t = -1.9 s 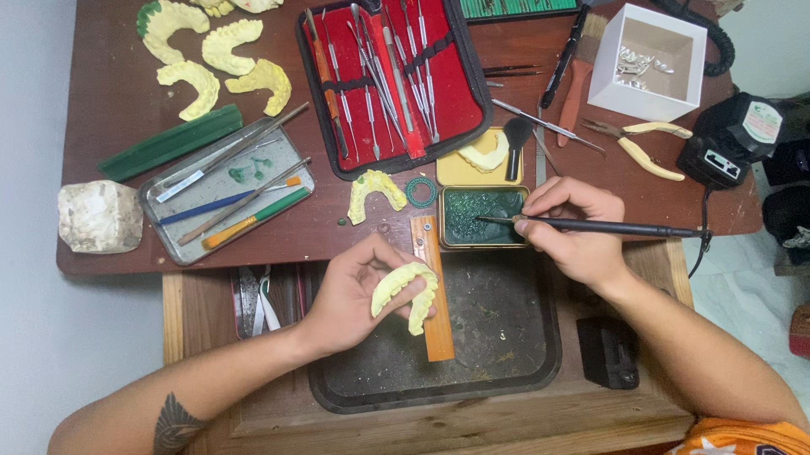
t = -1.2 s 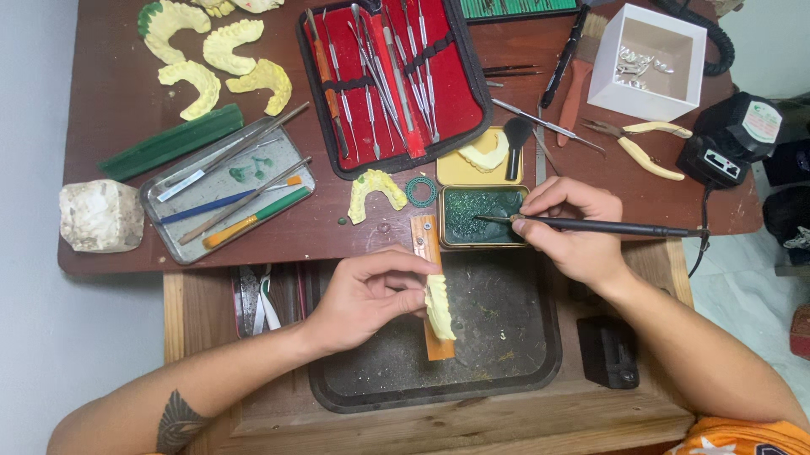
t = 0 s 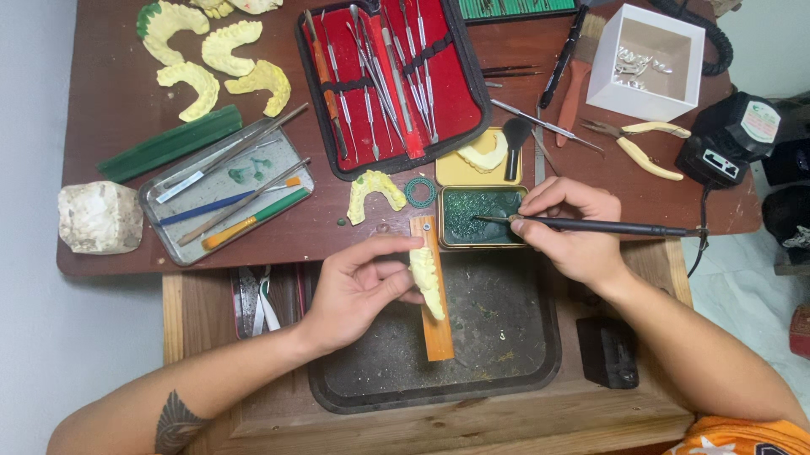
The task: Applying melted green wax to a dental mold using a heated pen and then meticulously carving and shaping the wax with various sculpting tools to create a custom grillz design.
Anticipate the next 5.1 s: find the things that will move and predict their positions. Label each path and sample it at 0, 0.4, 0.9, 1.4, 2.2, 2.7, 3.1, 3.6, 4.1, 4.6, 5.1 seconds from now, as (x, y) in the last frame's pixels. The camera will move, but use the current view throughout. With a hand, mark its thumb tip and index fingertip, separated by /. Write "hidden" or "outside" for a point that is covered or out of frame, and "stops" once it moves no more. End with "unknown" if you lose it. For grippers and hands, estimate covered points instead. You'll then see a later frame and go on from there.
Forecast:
left hand: (413, 276)/(421, 238) (417, 284)/(426, 250) (420, 285)/(427, 251) stops

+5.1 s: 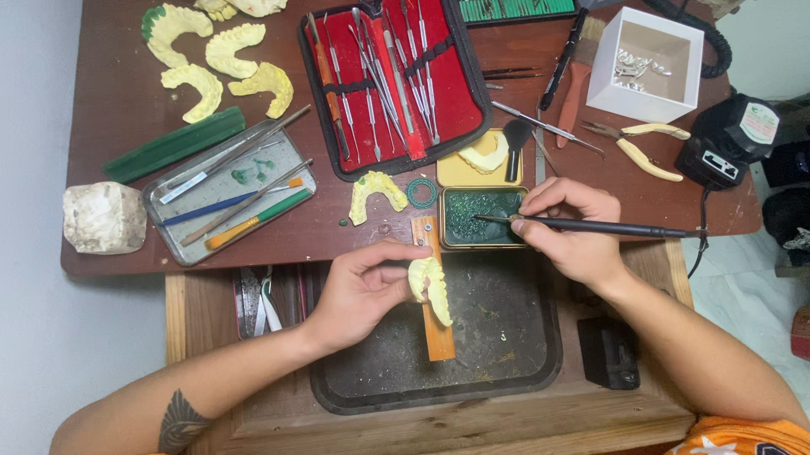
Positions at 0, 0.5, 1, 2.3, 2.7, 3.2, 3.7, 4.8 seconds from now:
yellow dental mold: (432, 279) (430, 272) (426, 270) (401, 260) (408, 269) (419, 280) stops
black heated wax pen: (590, 226) (602, 232) (565, 273) (570, 261) (572, 255) (554, 267) (543, 271) (541, 272)
left hand: (426, 287)/(429, 251) (425, 283)/(430, 250) (429, 280)/(436, 252) (404, 264)/(401, 252) (426, 288)/(401, 265) (438, 316)/(410, 282) (437, 311)/(415, 288) (436, 312)/(414, 289)
right hand: (514, 221)/(524, 213) (527, 222)/(542, 210) (500, 286)/(515, 272) (515, 277)/(527, 259) (518, 270)/(533, 252) (491, 278)/(509, 261) (484, 281)/(497, 269) (483, 282)/(496, 270)

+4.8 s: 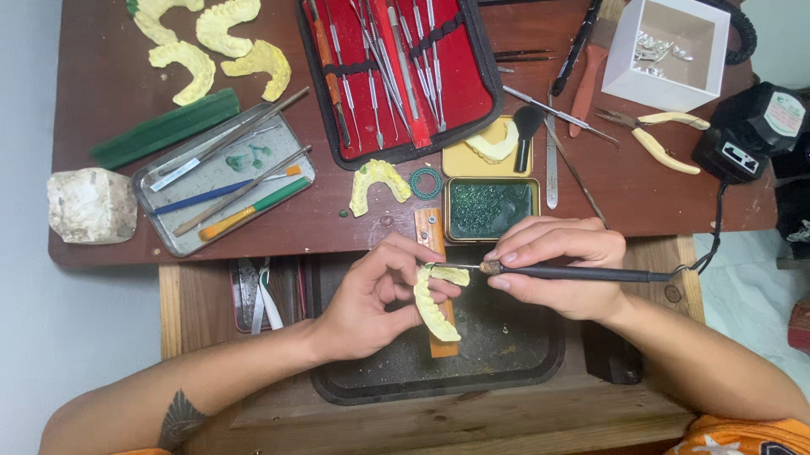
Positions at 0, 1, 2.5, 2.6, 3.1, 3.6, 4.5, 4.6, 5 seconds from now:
black heated wax pen: (553, 272) (555, 272) (558, 271) (557, 271) (556, 270) (578, 258) (593, 224) (599, 225) (593, 226)
left hand: (440, 310)/(417, 286) (440, 311)/(417, 287) (442, 312)/(418, 290) (441, 313)/(417, 291) (440, 312)/(417, 292) (441, 311)/(419, 296) (426, 287)/(424, 273) stops
right hand: (491, 281)/(505, 269) (492, 282)/(506, 267) (495, 282)/(511, 267) (494, 281)/(510, 266) (493, 278)/(509, 266) (516, 267)/(531, 248) (531, 220)/(543, 202) (527, 224)/(543, 206) (516, 220)/(531, 212)

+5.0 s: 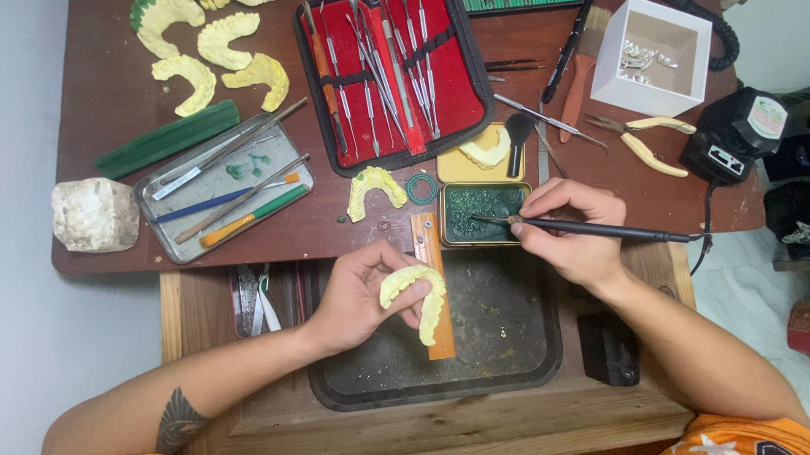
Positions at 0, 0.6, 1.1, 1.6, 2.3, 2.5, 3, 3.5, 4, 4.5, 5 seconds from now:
yellow dental mold: (425, 274) (417, 260) (425, 256) (437, 255) (434, 253) (435, 253) (434, 253) (438, 252) stops
left hand: (425, 289)/(420, 282) (415, 270)/(401, 258) (410, 268)/(397, 229) (431, 328)/(415, 219) (416, 308)/(398, 209) (415, 309)/(399, 209) (416, 307)/(400, 207) (417, 304)/(407, 208) (419, 302)/(407, 206) stops

